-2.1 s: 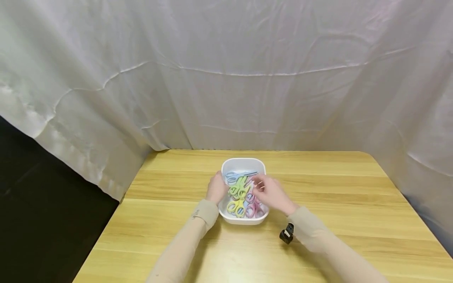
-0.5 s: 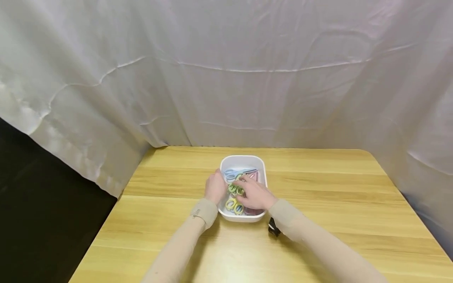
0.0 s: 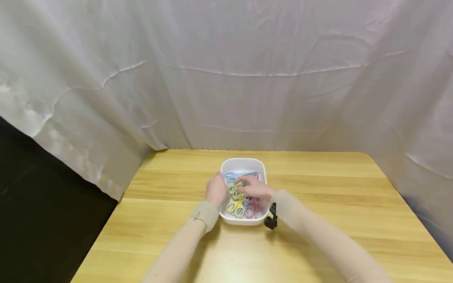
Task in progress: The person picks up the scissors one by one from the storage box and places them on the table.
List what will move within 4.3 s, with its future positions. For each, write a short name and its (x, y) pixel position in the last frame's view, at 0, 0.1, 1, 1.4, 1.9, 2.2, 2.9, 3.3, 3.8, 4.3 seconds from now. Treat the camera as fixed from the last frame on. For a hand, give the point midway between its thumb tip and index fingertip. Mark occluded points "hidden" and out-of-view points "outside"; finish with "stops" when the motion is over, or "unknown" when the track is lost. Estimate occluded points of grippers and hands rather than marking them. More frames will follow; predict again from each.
green scissors: (237, 189) (237, 190) (237, 190) (237, 191) (238, 191) (240, 189) (243, 187) (243, 186) (248, 184) (252, 178)
right hand: (236, 188) (238, 186) (236, 188) (236, 188) (238, 190) (238, 188) (242, 186) (245, 186) (247, 185) (254, 178)

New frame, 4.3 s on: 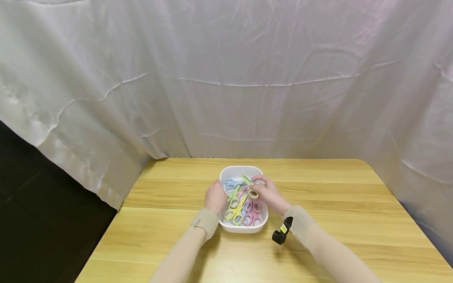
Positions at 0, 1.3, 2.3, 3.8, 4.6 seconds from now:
green scissors: (251, 185) (280, 181) (285, 185) stops
right hand: (252, 184) (283, 178) (288, 184) (284, 186) (284, 187)

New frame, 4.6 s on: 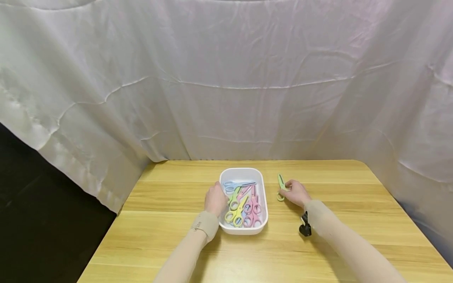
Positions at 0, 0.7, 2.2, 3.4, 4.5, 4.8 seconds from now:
right hand: (283, 188) (285, 191) (287, 194) stops

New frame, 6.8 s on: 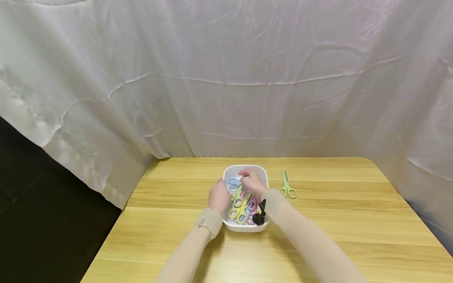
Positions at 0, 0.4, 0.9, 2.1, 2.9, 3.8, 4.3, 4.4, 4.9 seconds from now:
light blue scissors: (237, 183) (237, 183) (237, 183) (241, 190) hidden (248, 192) (249, 188) (250, 187) (253, 181)
right hand: (241, 178) (240, 181) (238, 184) (239, 191) (244, 196) (248, 184) (249, 183) (250, 182) (253, 179)

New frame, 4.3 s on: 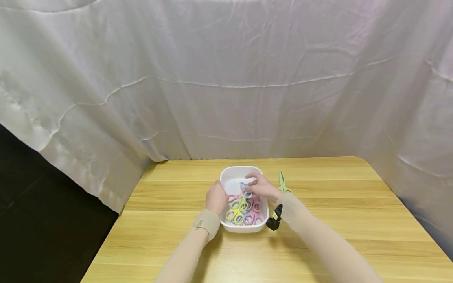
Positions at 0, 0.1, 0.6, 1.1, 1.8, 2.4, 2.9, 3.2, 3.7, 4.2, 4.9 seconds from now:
light blue scissors: (246, 189) (246, 187) (249, 182) (254, 179) (267, 180) (284, 181) (301, 180) (306, 183) (305, 184) stops
right hand: (246, 184) (247, 183) (249, 180) (256, 178) (267, 180) (286, 181) (301, 180) (307, 183) (307, 186) stops

